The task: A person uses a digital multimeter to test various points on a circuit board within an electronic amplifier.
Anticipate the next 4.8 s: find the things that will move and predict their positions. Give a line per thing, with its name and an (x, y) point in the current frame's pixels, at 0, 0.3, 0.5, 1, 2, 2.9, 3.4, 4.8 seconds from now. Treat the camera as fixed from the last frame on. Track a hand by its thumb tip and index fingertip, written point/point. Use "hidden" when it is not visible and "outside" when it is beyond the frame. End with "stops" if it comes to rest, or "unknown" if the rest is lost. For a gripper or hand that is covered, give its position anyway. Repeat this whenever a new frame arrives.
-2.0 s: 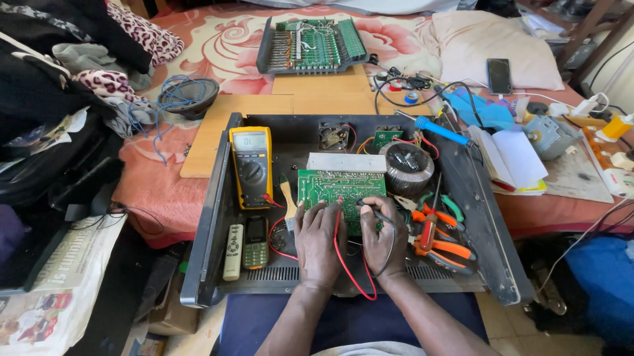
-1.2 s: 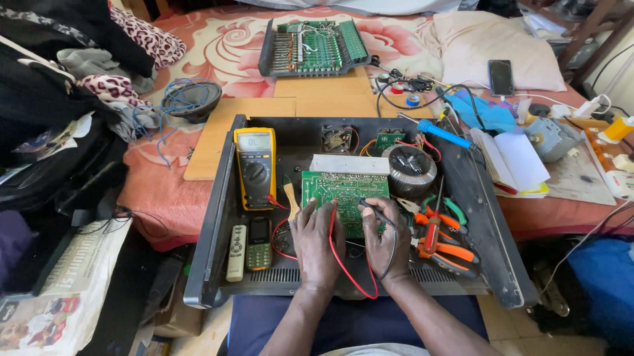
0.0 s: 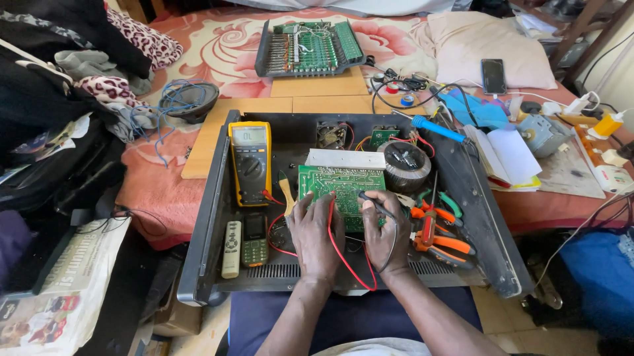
black multimeter probe: (368, 199) (368, 201) (369, 206) (371, 208) (366, 210) (360, 212) (356, 205) (357, 204)
right hand: (370, 202)/(365, 195) (365, 203)/(365, 197) (367, 207)/(365, 202) (377, 205)/(372, 208) (367, 210)/(365, 209) (359, 213)/(358, 208) (357, 207)/(352, 196) (358, 207)/(354, 196)

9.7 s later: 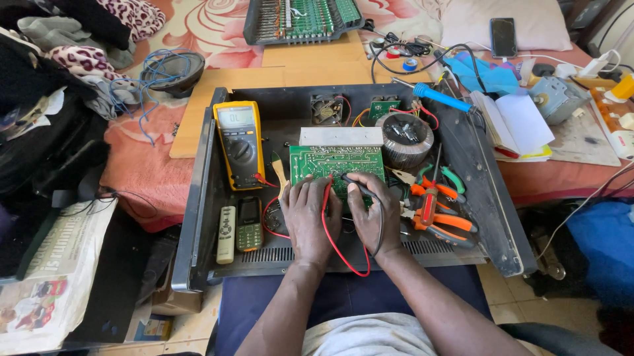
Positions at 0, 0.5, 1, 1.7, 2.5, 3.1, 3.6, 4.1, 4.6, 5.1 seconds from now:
red multimeter probe: (330, 180) (330, 180) (329, 180) (329, 181) (329, 180) (329, 180) (329, 180) (329, 180) (318, 170) (326, 170)
left hand: (331, 191)/(331, 180) (331, 190)/(332, 180) (330, 190)/(331, 180) (330, 191)/(331, 181) (330, 190)/(331, 182) (329, 191)/(330, 181) (330, 191)/(331, 181) (330, 191)/(331, 181) (321, 182)/(319, 171) (328, 184)/(327, 171)

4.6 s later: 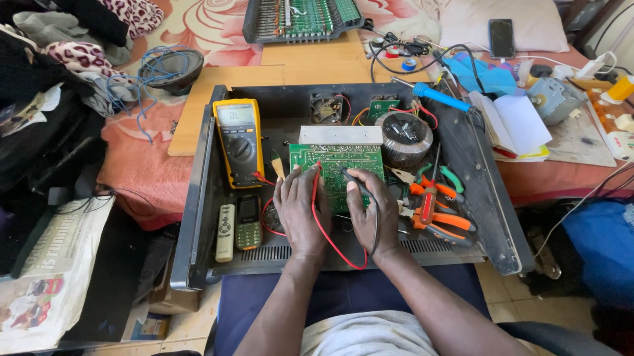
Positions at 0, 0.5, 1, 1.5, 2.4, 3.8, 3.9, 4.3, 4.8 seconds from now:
black multimeter probe: (351, 177) (348, 173) (381, 170) (390, 172) (389, 173) (382, 171) (381, 170) (382, 170) (387, 165)
right hand: (354, 182)/(350, 169) (352, 182)/(348, 165) (383, 176)/(381, 167) (391, 178)/(390, 173) (391, 178)/(390, 172) (378, 173)/(378, 159) (378, 173)/(379, 159) (377, 174)/(377, 160) (387, 172)/(384, 160)

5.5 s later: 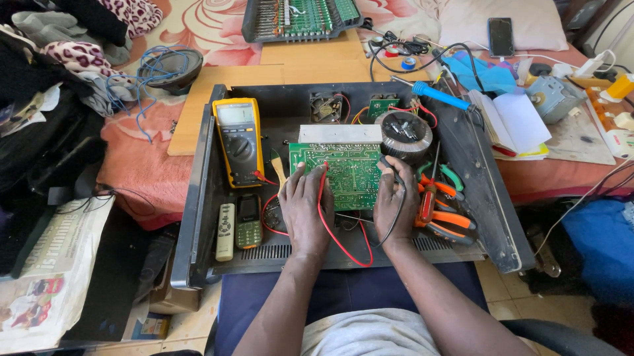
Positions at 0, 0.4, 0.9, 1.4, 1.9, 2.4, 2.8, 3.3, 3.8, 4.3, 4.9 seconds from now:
red multimeter probe: (326, 167) (326, 167) (327, 167) (326, 167) (326, 167) (326, 167) (326, 167) (318, 167) (284, 175) (288, 182) (291, 182)
black multimeter probe: (386, 163) (387, 163) (387, 164) (386, 164) (387, 163) (386, 163) (386, 163) (385, 165) (337, 171) (321, 185) (320, 184)
left hand: (327, 183)/(326, 170) (327, 182)/(326, 170) (327, 182)/(327, 170) (327, 182)/(326, 169) (327, 182)/(328, 171) (327, 182)/(326, 171) (327, 183)/(327, 171) (320, 181)/(319, 168) (285, 184)/(283, 175) (287, 190)/(287, 183) (289, 191)/(291, 184)
right hand: (386, 172)/(383, 160) (386, 173)/(383, 161) (389, 172)/(386, 161) (386, 173)/(386, 161) (384, 172)/(385, 160) (385, 171)/(385, 160) (386, 172)/(386, 160) (384, 172)/(384, 160) (339, 179)/(337, 165) (320, 190)/(314, 177) (319, 189)/(313, 178)

